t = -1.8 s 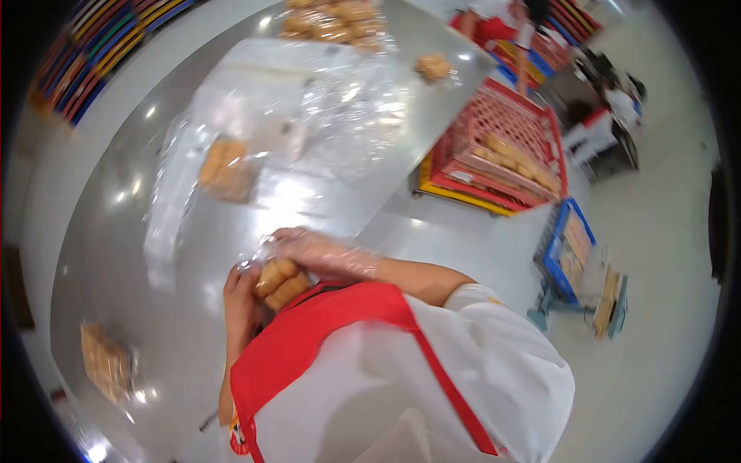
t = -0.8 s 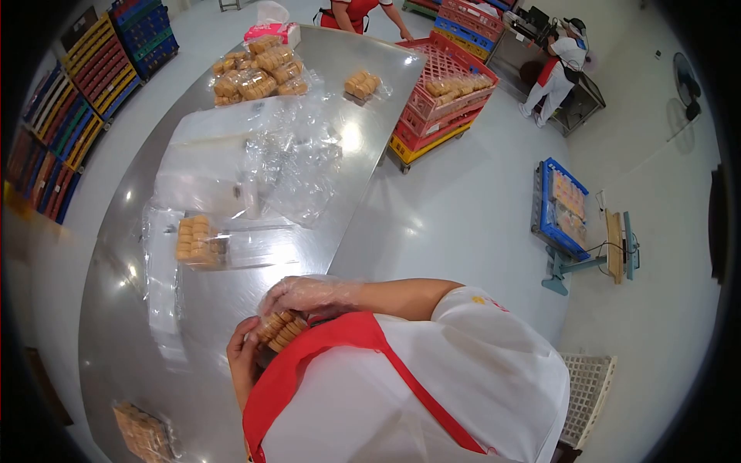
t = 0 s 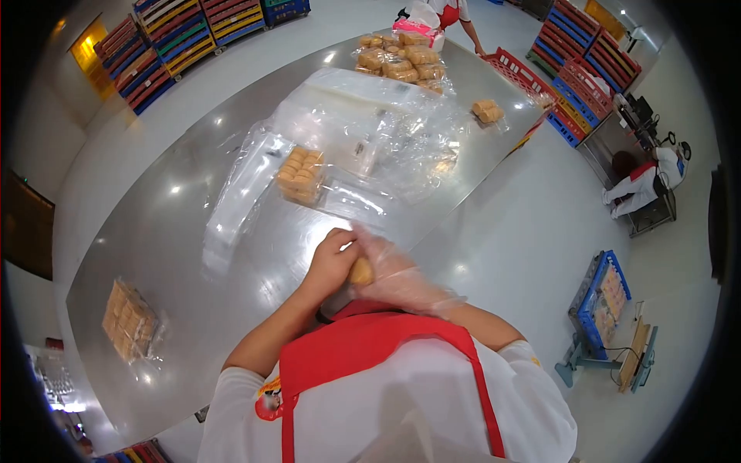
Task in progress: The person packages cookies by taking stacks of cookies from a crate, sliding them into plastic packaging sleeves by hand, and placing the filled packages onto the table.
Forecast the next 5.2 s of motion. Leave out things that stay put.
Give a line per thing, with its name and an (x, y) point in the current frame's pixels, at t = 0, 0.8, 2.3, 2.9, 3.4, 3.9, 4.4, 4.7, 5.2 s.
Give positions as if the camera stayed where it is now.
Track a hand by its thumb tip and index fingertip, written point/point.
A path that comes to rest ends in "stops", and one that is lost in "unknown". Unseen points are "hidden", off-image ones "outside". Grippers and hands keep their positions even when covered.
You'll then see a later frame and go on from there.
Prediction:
small wrapped cookie pack: (361, 272) (443, 168) (320, 161) (321, 174) (315, 161) (322, 156) stops
long clear sleeve with cookies: (324, 185) (339, 160) (323, 154) (314, 165) (310, 152) (314, 147) stops
small wrapped cookie pack: (486, 112) (486, 112) (486, 112) (486, 112) (486, 112) (486, 112) (486, 112) (486, 112) (475, 93)
left hand: (358, 246)/(361, 238) (382, 187)/(379, 178) (373, 219)/(372, 188) (334, 215)/(318, 214) (324, 205)/(318, 205) (333, 208)/(327, 207) (327, 206)/(324, 203) (324, 206)/(321, 204) (390, 133)/(389, 132)
right hand: (354, 288)/(360, 225) (462, 157)/(442, 141) (324, 177)/(314, 157) (333, 196)/(319, 175) (325, 175)/(309, 157) (414, 165)/(414, 169) (435, 161)/(433, 164) (495, 138)/(490, 137) (495, 93)/(497, 96)

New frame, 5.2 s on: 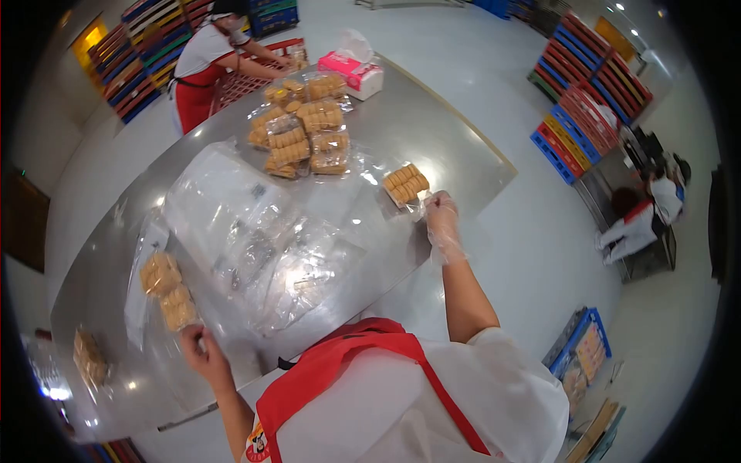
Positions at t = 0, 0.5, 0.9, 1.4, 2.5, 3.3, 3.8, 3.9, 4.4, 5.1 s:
small wrapped cookie pack: (405, 185) (295, 285) (277, 333) (215, 305) (227, 326) (170, 379) (192, 181) (227, 137) hidden hidden
left hand: (203, 331)/(201, 330) (313, 318)/(287, 265) (286, 345)/(254, 311) (202, 341)/(189, 287) (203, 341)/(226, 295) (179, 384)/(165, 355) (153, 359)/(157, 358) stops
right hand: (426, 201)/(431, 202) (350, 265)/(346, 261) (329, 314)/(334, 303) (293, 307)/(284, 267) (239, 327)/(236, 310) (173, 372)/(181, 366) (232, 234)/(229, 222) (242, 176)/(241, 165) (259, 150)/(266, 145) (244, 188)/(241, 217)

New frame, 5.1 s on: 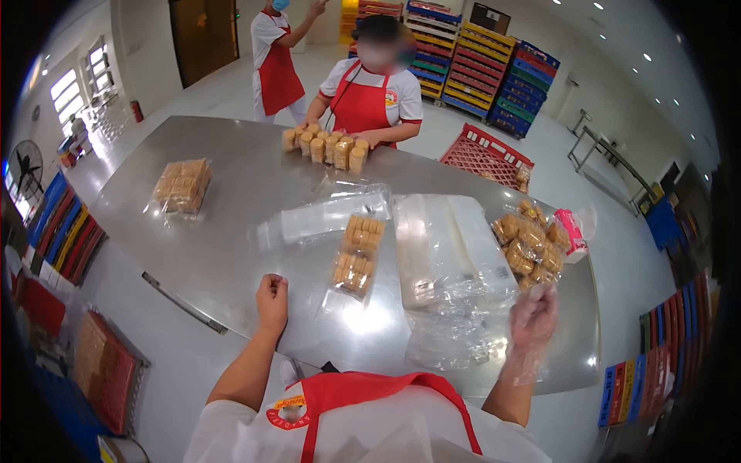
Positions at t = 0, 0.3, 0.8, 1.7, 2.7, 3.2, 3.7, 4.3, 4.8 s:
left hand: (285, 281)/(283, 282) (285, 296)/(288, 291) (269, 282)/(282, 283) (271, 285)/(283, 282) (268, 274)/(285, 276) (267, 276)/(285, 277) unknown
right hand: (552, 282)/(541, 295) (377, 302)/(374, 324) (350, 322)/(352, 342) (622, 142)/(622, 138) (339, 316)/(342, 317) stops

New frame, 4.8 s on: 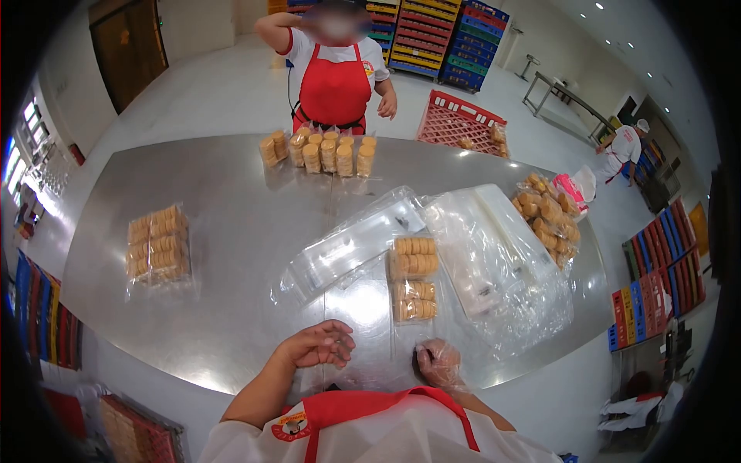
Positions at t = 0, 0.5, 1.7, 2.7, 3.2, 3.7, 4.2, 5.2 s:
right hand: (420, 349)/(422, 348) (421, 348)/(423, 347) (472, 395)/(476, 394) (418, 335)/(420, 334) (442, 323)/(441, 325) stops

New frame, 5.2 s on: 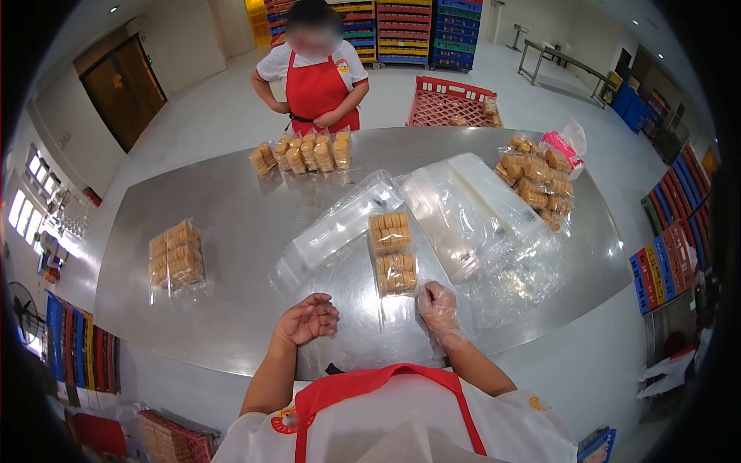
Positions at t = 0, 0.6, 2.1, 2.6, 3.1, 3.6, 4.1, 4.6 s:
small wrapped cookie pack: (396, 273) (396, 273) (397, 271) (385, 294) (304, 321) (250, 305) (261, 302) (261, 302)
long clear sleeve with cookies: (394, 259) (394, 259) (394, 257) (386, 278) (299, 307) (245, 292) (254, 291) (254, 291)
left hand: (310, 307)/(328, 298) (309, 307)/(328, 298) (388, 309)/(385, 276) (367, 309)/(362, 308) (280, 336)/(289, 330) (240, 325)/(241, 320) (243, 338)/(240, 331) (222, 314)/(221, 309)
right hand: (423, 290)/(423, 290) (421, 290)/(422, 291) (418, 293)/(424, 271) (403, 319)/(401, 316) (325, 327)/(321, 328) (261, 316)/(263, 313) (301, 281)/(299, 260) (314, 284)/(318, 282)

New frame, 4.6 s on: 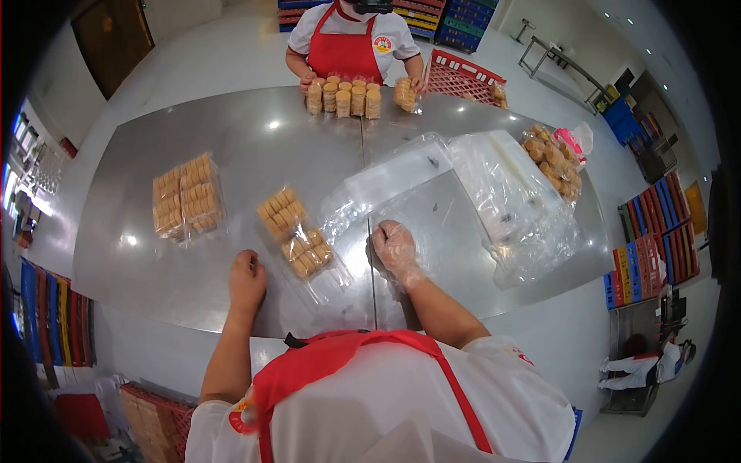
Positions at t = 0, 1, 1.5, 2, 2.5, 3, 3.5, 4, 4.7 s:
stack of narrow clear plastic sleeves: (391, 177) (398, 180) (404, 200) (403, 199) (398, 206) stops
stainless steel table: (229, 206) (229, 206) (229, 206) (229, 206) (229, 206) (229, 206) (246, 216) (228, 211) (232, 219)
left hand: (258, 266)/(257, 260) (261, 265)/(261, 263) (263, 261)/(261, 257) (262, 261)/(263, 258) (262, 262)/(261, 260) (252, 280)/(249, 276) (153, 317)/(150, 329) (146, 294)/(155, 294) (145, 294)/(155, 296)
right hand: (378, 230)/(379, 229) (358, 201)/(361, 186) (388, 196)/(391, 179) (440, 176)/(440, 171) (441, 175)/(441, 174) (440, 174)/(443, 174) (438, 293)/(436, 304) (348, 323)/(343, 319) (346, 317)/(343, 312)

